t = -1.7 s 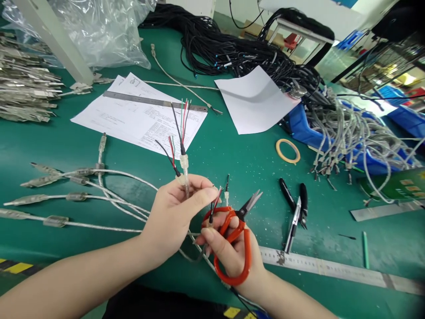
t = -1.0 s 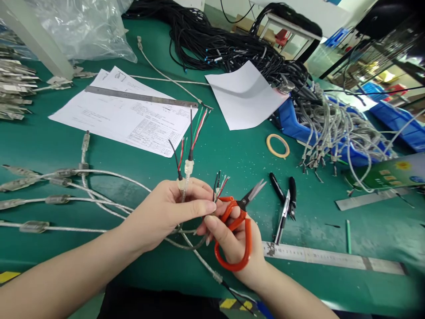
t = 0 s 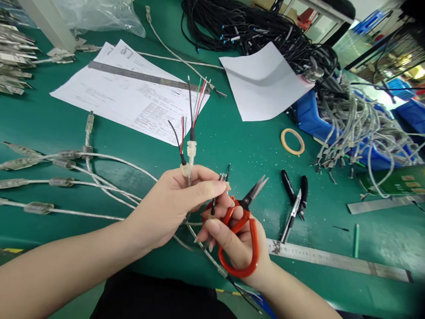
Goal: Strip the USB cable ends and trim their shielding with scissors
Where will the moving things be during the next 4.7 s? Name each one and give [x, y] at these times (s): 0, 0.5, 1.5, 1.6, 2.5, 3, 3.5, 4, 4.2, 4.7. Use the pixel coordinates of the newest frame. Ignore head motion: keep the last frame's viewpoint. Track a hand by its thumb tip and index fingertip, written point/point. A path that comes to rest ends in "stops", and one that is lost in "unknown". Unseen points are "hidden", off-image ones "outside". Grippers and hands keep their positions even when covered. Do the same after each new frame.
silver branched USB cable harness: [191, 152] [194, 148] [202, 169] [203, 169] [184, 151] [194, 159] [195, 158] [194, 161] [190, 157] [184, 153]
orange-handled scissors: [242, 220] [251, 214] [274, 213] [273, 213] [252, 213] [260, 208] [261, 209] [250, 211] [245, 212] [242, 215]
left hand: [227, 182]/[226, 198] [226, 180]/[227, 187] [229, 212]/[228, 226] [229, 214]/[227, 227] [225, 179]/[226, 189] [231, 199]/[234, 214] [233, 199]/[235, 211] [230, 192]/[230, 203] [227, 183]/[230, 195] [226, 181]/[224, 196]
right hand: [205, 222]/[211, 221] [216, 213]/[216, 214] [234, 210]/[232, 218] [233, 209]/[232, 219] [215, 226]/[219, 213] [221, 213]/[226, 210] [221, 214]/[228, 210] [207, 222]/[220, 216] [202, 224]/[219, 218] [200, 230]/[215, 220]

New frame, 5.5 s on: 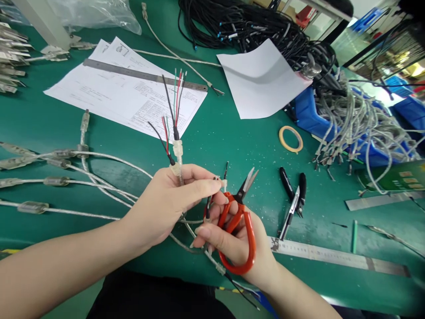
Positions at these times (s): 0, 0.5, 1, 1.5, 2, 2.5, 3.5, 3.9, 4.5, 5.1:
silver branched USB cable harness: [178, 151] [193, 152] [203, 174] [205, 178] [202, 171] [204, 178] [182, 150] [186, 153] [193, 159] [210, 188]
orange-handled scissors: [238, 215] [256, 198] [272, 211] [274, 212] [279, 210] [272, 214] [251, 208] [249, 211] [255, 207] [243, 174]
left hand: [223, 182]/[221, 195] [220, 180]/[228, 194] [225, 206]/[224, 226] [226, 207]/[218, 233] [229, 209]/[222, 224] [226, 212]/[221, 234] [223, 182]/[222, 187] [222, 181]/[225, 193] [228, 190]/[232, 202] [237, 224]/[233, 239]
right hand: [196, 229]/[211, 221] [226, 203]/[228, 201] [236, 214]/[234, 217] [233, 209]/[233, 219] [238, 208]/[234, 213] [233, 215]/[234, 227] [214, 220]/[222, 213] [209, 225]/[219, 217] [214, 218]/[222, 216] [257, 186]/[250, 176]

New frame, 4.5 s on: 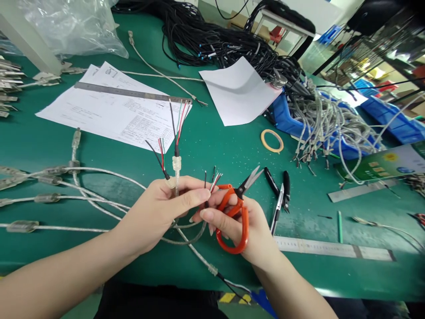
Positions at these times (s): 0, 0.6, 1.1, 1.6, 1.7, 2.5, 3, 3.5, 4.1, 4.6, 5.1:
silver branched USB cable harness: [177, 166] [192, 190] [224, 221] [226, 221] [223, 221] [225, 230] [225, 229] [224, 232] [220, 190] [202, 181] [194, 180]
orange-handled scissors: [236, 205] [230, 177] stops
long steel ruler: [331, 249] [331, 249] [341, 259] [344, 255] [338, 253] [314, 248] [313, 248] [309, 250] [323, 246] [327, 255] [327, 255]
left hand: [209, 191]/[213, 201] [219, 221]/[217, 236] [236, 248]/[228, 256] [234, 238]/[228, 247] [232, 238]/[226, 248] [232, 241]/[225, 251] [231, 239]/[225, 253] [229, 243]/[224, 254] [234, 208]/[229, 209] [230, 204]/[222, 209] [226, 208]/[219, 218]
right hand: [198, 217]/[206, 215] [243, 187]/[236, 178] [247, 239]/[251, 238] [251, 241]/[247, 245] [252, 243]/[248, 247] [253, 248]/[247, 255] [253, 250]/[247, 257] [253, 253]/[246, 259] [252, 229]/[240, 231] [225, 240]/[223, 236] [218, 250]/[208, 253]

